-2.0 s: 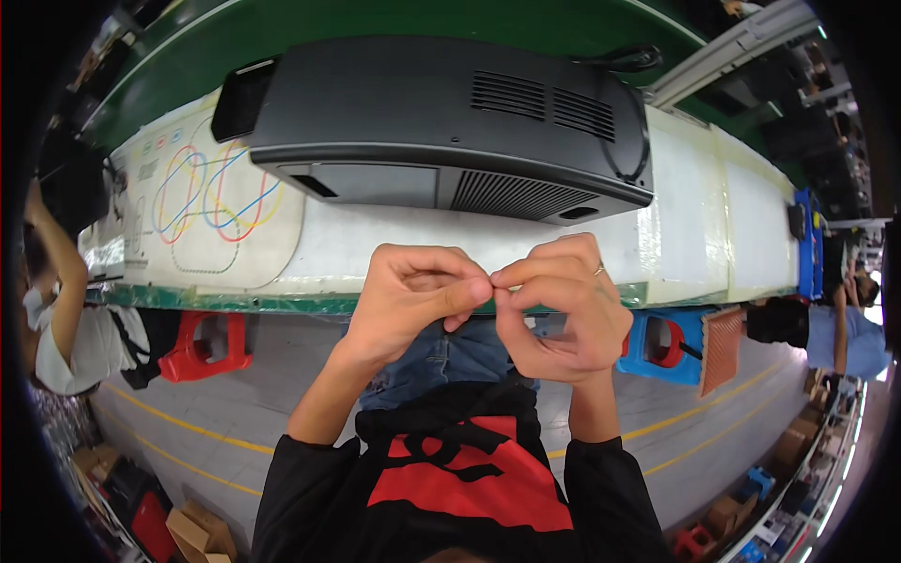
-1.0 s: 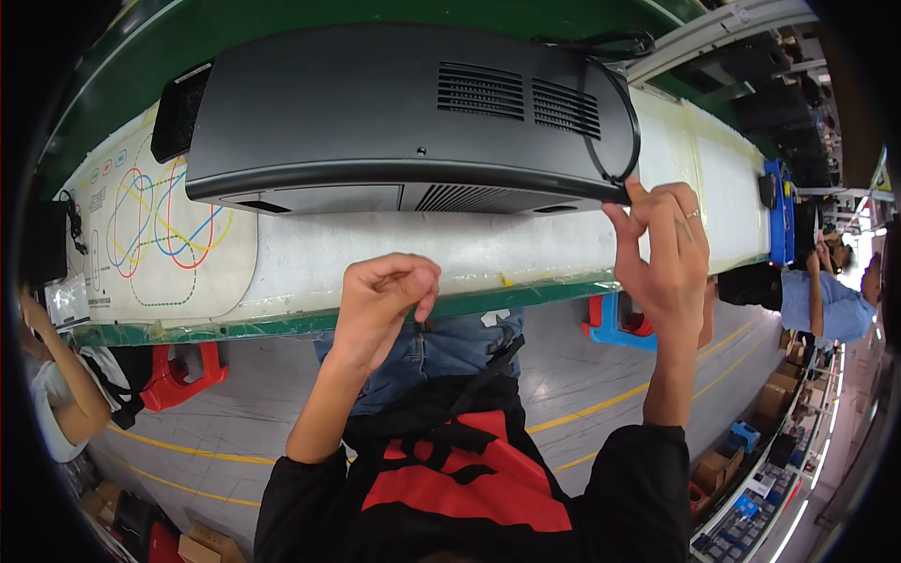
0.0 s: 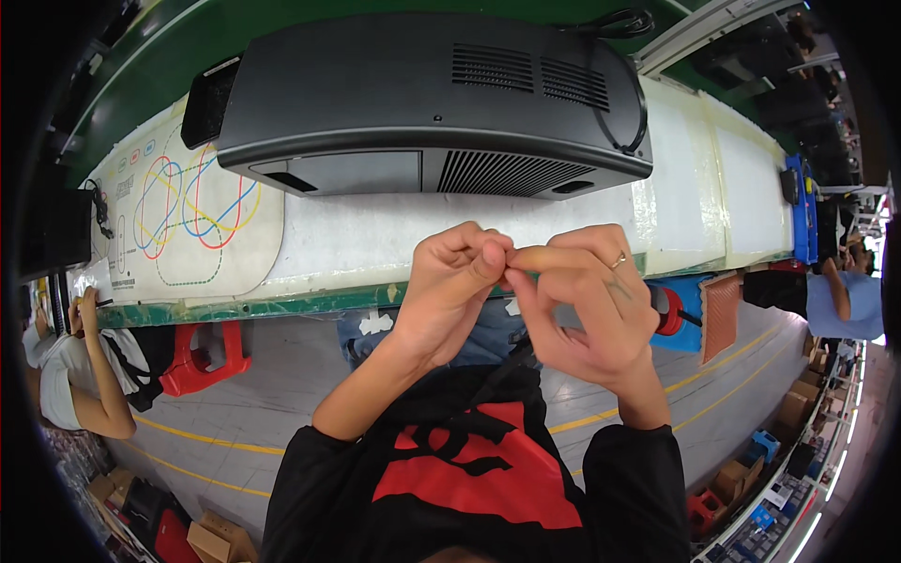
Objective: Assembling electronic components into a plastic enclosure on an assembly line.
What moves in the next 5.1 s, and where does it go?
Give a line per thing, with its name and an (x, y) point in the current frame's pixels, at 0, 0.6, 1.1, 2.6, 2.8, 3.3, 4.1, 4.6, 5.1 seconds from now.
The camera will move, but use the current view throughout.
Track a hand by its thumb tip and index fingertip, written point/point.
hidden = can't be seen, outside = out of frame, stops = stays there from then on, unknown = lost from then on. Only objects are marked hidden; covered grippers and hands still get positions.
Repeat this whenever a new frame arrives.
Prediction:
black plastic appliance enclosure with cord: (434, 104) (434, 104) (434, 104) (434, 104) (434, 104) (434, 104) (442, 110) (451, 129) (451, 129)
left hand: (491, 248)/(511, 249) (492, 264)/(500, 260) (445, 249)/(461, 245) (403, 236)/(450, 244) (379, 253)/(420, 257) (239, 220)/(268, 197) (226, 133)/(245, 102) (228, 105)/(221, 95) (227, 97)/(229, 91)
right hand: (523, 270)/(548, 291) (644, 153)/(676, 153) (623, 172)/(639, 193) (477, 112)/(489, 105) (477, 111)/(466, 100) (467, 110)/(462, 56) (666, 113)/(652, 101) (700, 183)/(679, 146) (702, 217)/(699, 191)

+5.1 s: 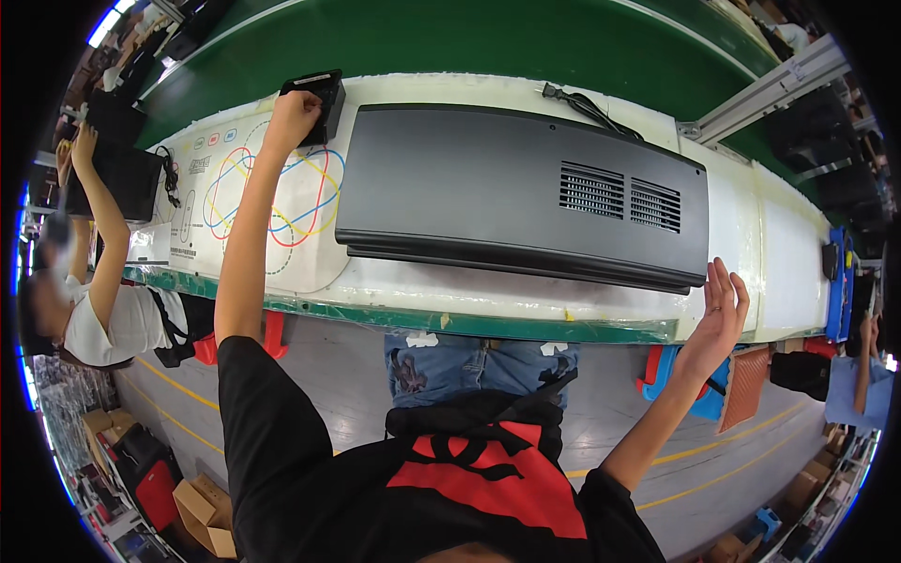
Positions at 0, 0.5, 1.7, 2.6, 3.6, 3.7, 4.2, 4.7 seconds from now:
left hand: (315, 107)/(317, 101) (317, 106)/(319, 100) (544, 324)/(563, 303) (487, 316)/(513, 287) (504, 326)/(516, 268) (494, 321)/(508, 266) (481, 297)/(511, 298) (435, 306)/(460, 316)
right hand: (731, 293)/(733, 268) (725, 287)/(725, 267) (694, 217)/(736, 229) (710, 175)/(703, 161) (530, 324)/(547, 347) (520, 320)/(541, 343) (589, 134)/(615, 139) (583, 123)/(605, 115)

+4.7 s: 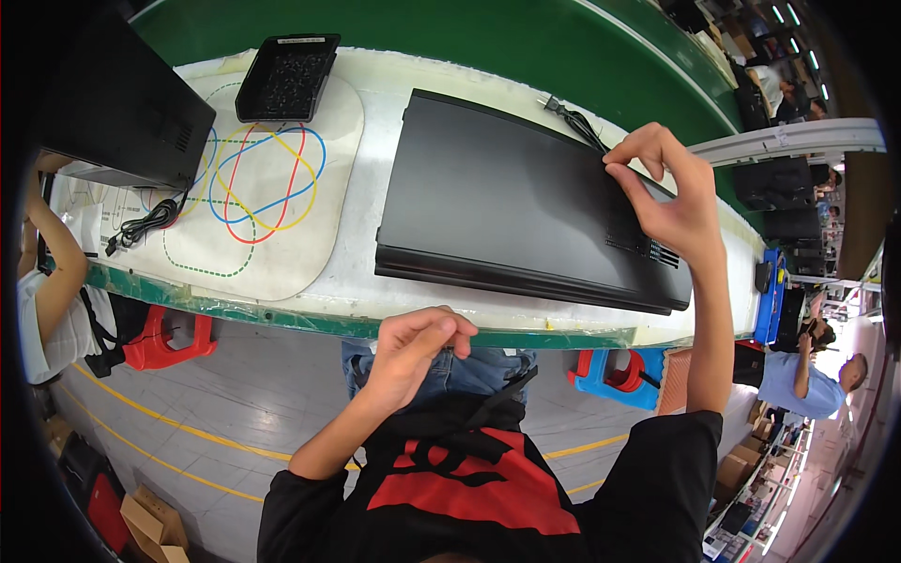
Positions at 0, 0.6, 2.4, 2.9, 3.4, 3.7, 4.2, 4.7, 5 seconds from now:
black plastic appliance enclosure with cord: (524, 204) (524, 204) (641, 13) (692, 42) stops
black plastic appliance enclosure with cord: (127, 110) (127, 110) (118, 106) (154, 269) (616, 256) (552, 227) (498, 180) (515, 175) (544, 117)
left hand: (445, 323)/(468, 333) (410, 265)/(383, 241) unknown
right hand: (624, 162)/(656, 168) (650, 194)/(637, 153) outside (342, 355)/(293, 435) (657, 349)/(647, 311) (701, 322)/(696, 281) (642, 125)/(668, 155) (653, 267)/(642, 238) (666, 203)/(650, 179)

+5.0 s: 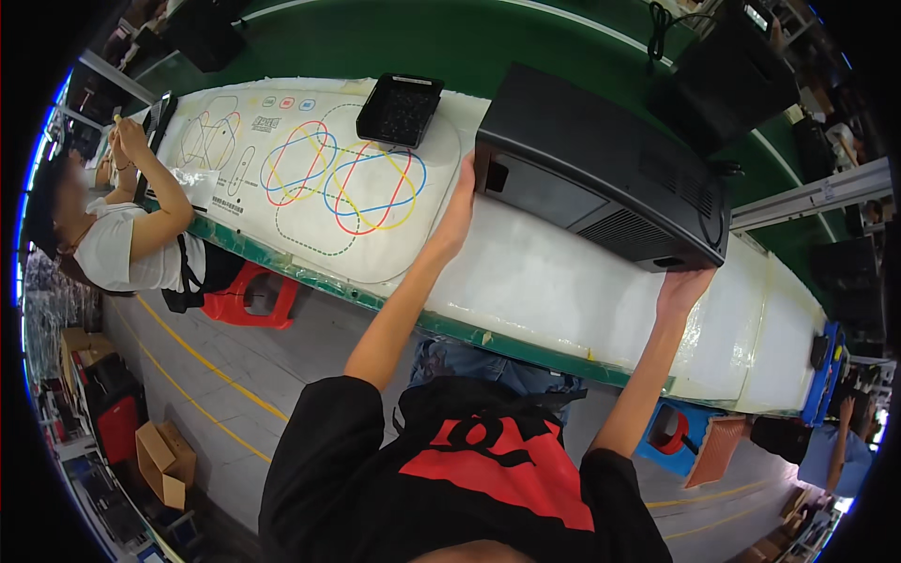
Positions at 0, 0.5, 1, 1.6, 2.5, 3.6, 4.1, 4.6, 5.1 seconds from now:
left hand: (461, 165)/(484, 153) (397, 118)/(396, 99) (403, 113)/(402, 106) (415, 114)/(424, 115) (601, 316)/(595, 311) (584, 298)/(584, 304) (607, 284)/(608, 312) (616, 307)/(615, 317) (606, 297)/(603, 305)
right hand: (715, 257)/(704, 234) (684, 302)/(691, 291) (683, 305)/(690, 296) (699, 333)/(703, 324) (613, 320)/(628, 320) (717, 267)/(723, 266) (713, 266)/(718, 268) (628, 323)/(646, 332) (717, 252)/(740, 259)

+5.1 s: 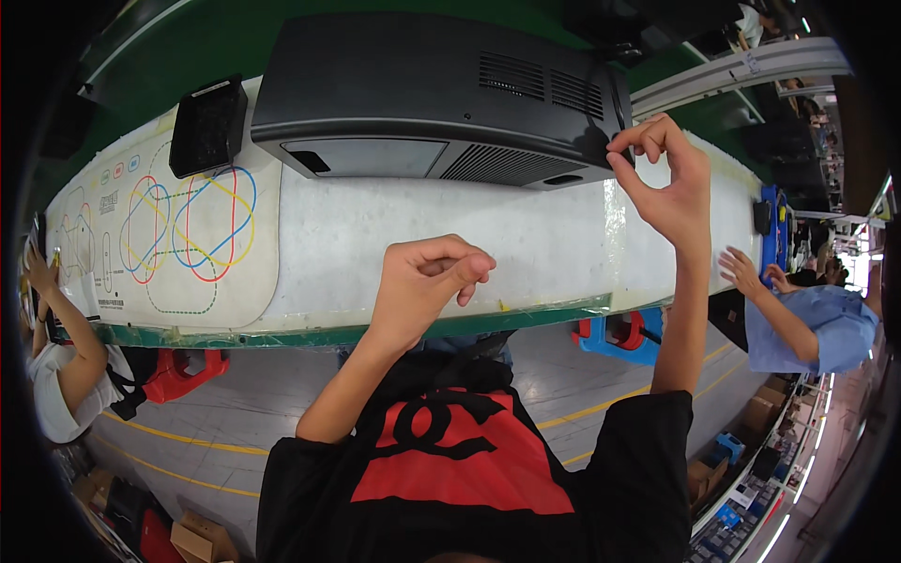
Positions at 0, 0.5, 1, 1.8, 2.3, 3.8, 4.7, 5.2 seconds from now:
black plastic appliance enclosure with cord: (448, 99) (448, 99) (448, 99) (448, 99) (448, 99) (439, 123) stops
small black plugs: hidden hidden hidden hidden hidden hidden (195, 123) (348, 280)
left hand: (485, 260)/(488, 267) (451, 252)/(456, 253) (392, 249)/(416, 237) (378, 210)/(426, 222) (340, 245)/(371, 262) (231, 152)/(246, 117) (200, 113)/(204, 112) (326, 277)/(359, 261)
right hand: (623, 159)/(657, 163) (617, 166)/(646, 168) (601, 198)/(628, 211) (500, 159)/(541, 165) (495, 107)/(512, 80) (642, 153)/(629, 128) (651, 247)/(649, 235) (432, 301)/(459, 308)

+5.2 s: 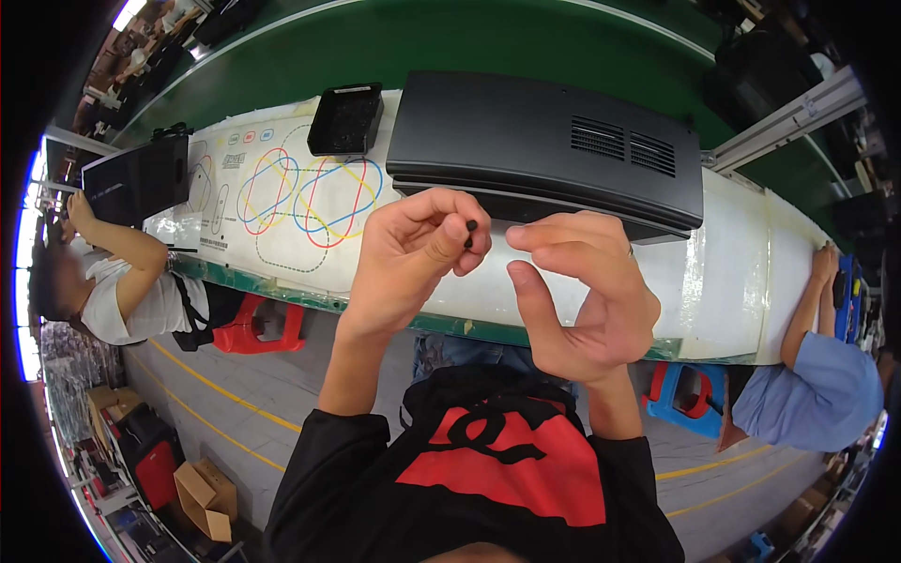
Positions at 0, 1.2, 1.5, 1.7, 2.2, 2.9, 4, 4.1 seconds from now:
small black plugs: (470, 229) hidden hidden hidden (498, 255) hidden hidden hidden
left hand: (458, 218)/(480, 223) (529, 258)/(534, 268) (521, 256)/(528, 264) (509, 238)/(523, 239) (487, 236)/(515, 222) (486, 219)/(521, 210) (424, 230)/(432, 238) (419, 222)/(425, 226)
right hand: (528, 262)/(548, 248) (708, 139)/(730, 145) (702, 136)/(705, 118) (708, 138)/(698, 107) (686, 121)/(693, 98) (529, 240)/(541, 247) (598, 96)/(585, 71) (593, 96)/(583, 73)

